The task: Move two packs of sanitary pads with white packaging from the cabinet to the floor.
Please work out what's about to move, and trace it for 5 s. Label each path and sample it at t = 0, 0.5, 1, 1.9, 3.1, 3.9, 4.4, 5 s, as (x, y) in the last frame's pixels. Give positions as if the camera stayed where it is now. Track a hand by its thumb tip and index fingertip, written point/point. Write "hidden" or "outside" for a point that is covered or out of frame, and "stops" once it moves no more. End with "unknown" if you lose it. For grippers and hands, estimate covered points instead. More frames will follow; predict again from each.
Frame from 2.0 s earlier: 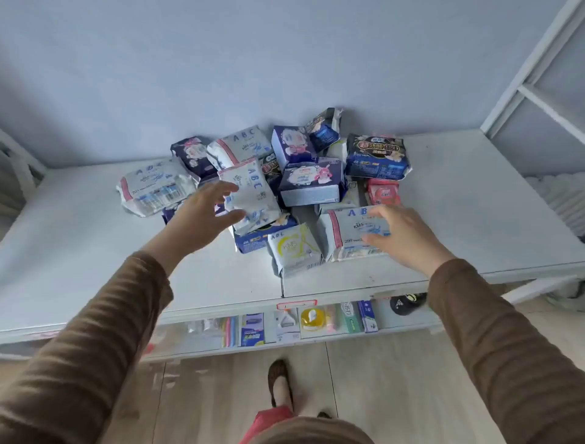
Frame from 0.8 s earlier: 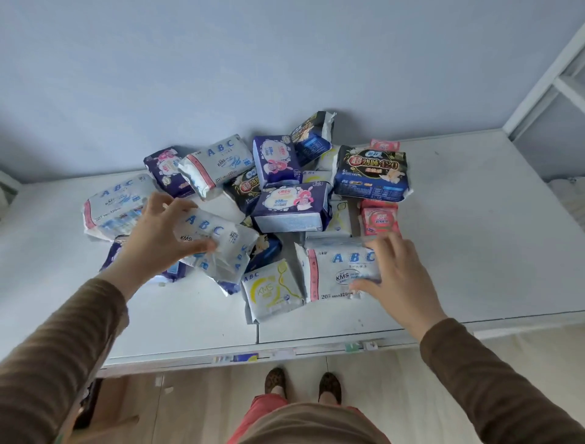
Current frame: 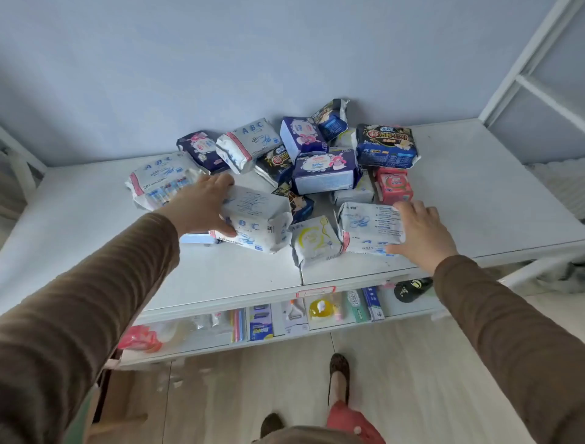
white ABC sanitary pad pack: (253, 218) (215, 261) (135, 429) (184, 402) (217, 371) stops
white ABC sanitary pad pack: (373, 228) (385, 280) (280, 437) (210, 437) (216, 394) stops
left hand: (233, 238)/(231, 188) (207, 291)/(178, 246) outside/(96, 420) (178, 418)/(169, 395) (185, 408)/(190, 384) outside/(154, 435) (148, 443)/(150, 399) (177, 247)/(169, 223)
right hand: (387, 250)/(398, 211) (387, 318)/(421, 278) outside/(306, 423) outside/(223, 421) (233, 403)/(228, 382) outside/(220, 426) (232, 442)/(243, 394) (272, 226)/(275, 201)

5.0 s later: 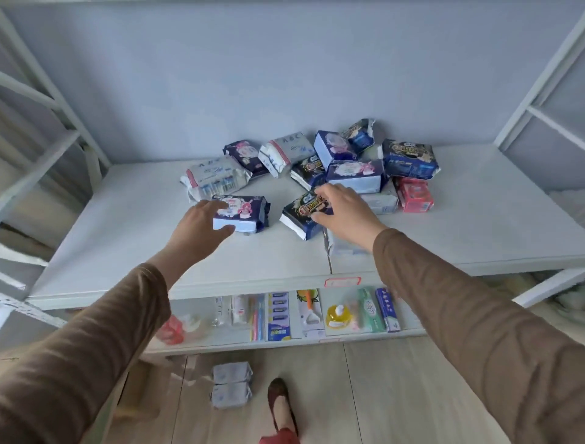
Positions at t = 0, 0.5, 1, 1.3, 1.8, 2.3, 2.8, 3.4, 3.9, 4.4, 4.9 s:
white ABC sanitary pad pack: (215, 178) (215, 178) (217, 182) (219, 178) (182, 164) (147, 289) (141, 443) outside (231, 419) stops
white ABC sanitary pad pack: (286, 152) (286, 152) (287, 158) (286, 162) (267, 156) (275, 281) (251, 437) outside outside outside (230, 442)
left hand: (232, 226)/(226, 207) (208, 170)/(193, 158) (218, 185)/(209, 171) (221, 186)/(210, 179) (180, 181)/(154, 151) (129, 318)/(116, 270) outside/(121, 415) outside/(187, 437) (219, 437)/(221, 409) (198, 443)/(201, 423) outside
right hand: (315, 213)/(317, 193) (302, 140)/(303, 123) (301, 156)/(281, 139) (302, 158)/(288, 143) (284, 168)/(283, 131) (296, 301)/(293, 247) outside/(269, 400) outside outside outside/(239, 435) outside/(241, 438)

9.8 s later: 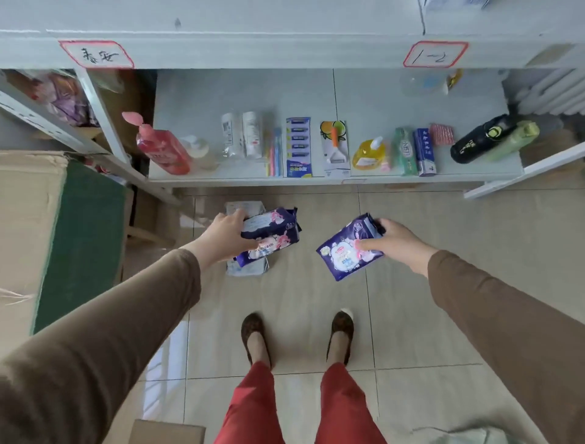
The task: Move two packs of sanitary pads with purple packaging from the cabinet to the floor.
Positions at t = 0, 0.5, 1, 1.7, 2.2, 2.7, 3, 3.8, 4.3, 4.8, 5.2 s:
purple sanitary pad pack: (268, 234) (282, 222) (289, 209) (286, 206) stops
purple sanitary pad pack: (350, 246) (312, 251) (295, 231) (286, 221) stops
left hand: (256, 244)/(246, 225) (271, 229)/(270, 215) (279, 214)/(279, 202) (269, 208)/(275, 198) (265, 225)/(269, 214) (288, 206)/(291, 180) (373, 122)/(373, 79) outside outside outside outside
right hand: (354, 245)/(362, 230) (321, 259)/(327, 247) (306, 239)/(307, 227) (298, 225)/(300, 212) (310, 233)/(311, 222) (348, 205)/(353, 183) (456, 121)/(467, 87) outside outside outside outside

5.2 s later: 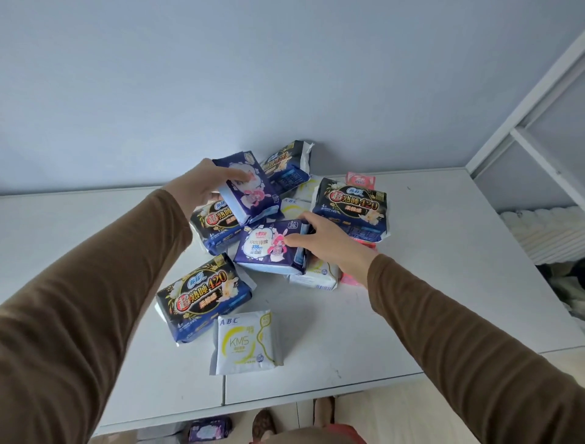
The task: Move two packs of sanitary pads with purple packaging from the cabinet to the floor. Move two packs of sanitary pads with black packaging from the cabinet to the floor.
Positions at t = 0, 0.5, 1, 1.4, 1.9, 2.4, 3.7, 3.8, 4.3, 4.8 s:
purple sanitary pad pack: (247, 187) (200, 205) outside outside outside outside outside stops
purple sanitary pad pack: (272, 245) (290, 272) outside outside outside outside outside stops
left hand: (250, 181)/(234, 175) (194, 199)/(180, 195) outside/(133, 421) outside outside outside outside outside outside outside
right hand: (283, 238)/(289, 229) (302, 268)/(313, 250) outside outside outside outside outside outside outside outside

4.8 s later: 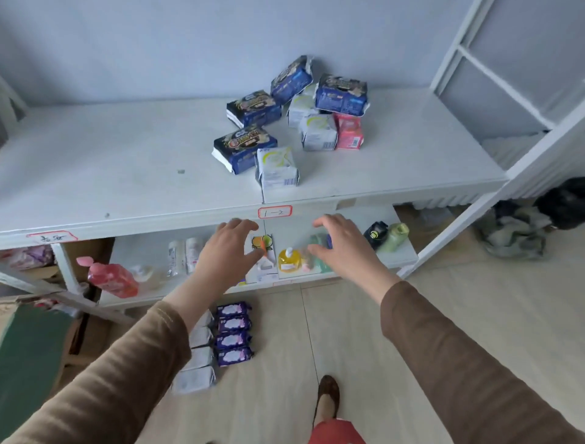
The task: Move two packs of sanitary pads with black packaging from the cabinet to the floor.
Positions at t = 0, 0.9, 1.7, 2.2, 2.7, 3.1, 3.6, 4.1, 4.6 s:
black and blue sanitary pad pack: (244, 147) (244, 147) (244, 152) (218, 126) (239, 210) (248, 298) (248, 330) (269, 314) (269, 305)
black and blue sanitary pad pack: (254, 109) (254, 109) (247, 106) (268, 77) (322, 182) (321, 284) (287, 340) (282, 337) (270, 322)
left hand: (262, 248)/(256, 227) (239, 143)/(225, 130) (244, 151)/(232, 152) (214, 125)/(201, 126) (231, 223)/(219, 216) (236, 313)/(228, 301) (238, 338)/(235, 326) (259, 319)/(258, 311) (259, 308)/(260, 297)
right hand: (311, 243)/(315, 225) (288, 119)/(289, 109) (243, 104)/(253, 111) (272, 83)/(277, 77) (337, 192)/(333, 178) (332, 294)/(334, 275) (301, 353)/(303, 338) (294, 347)/(296, 337) (280, 329)/(282, 319)

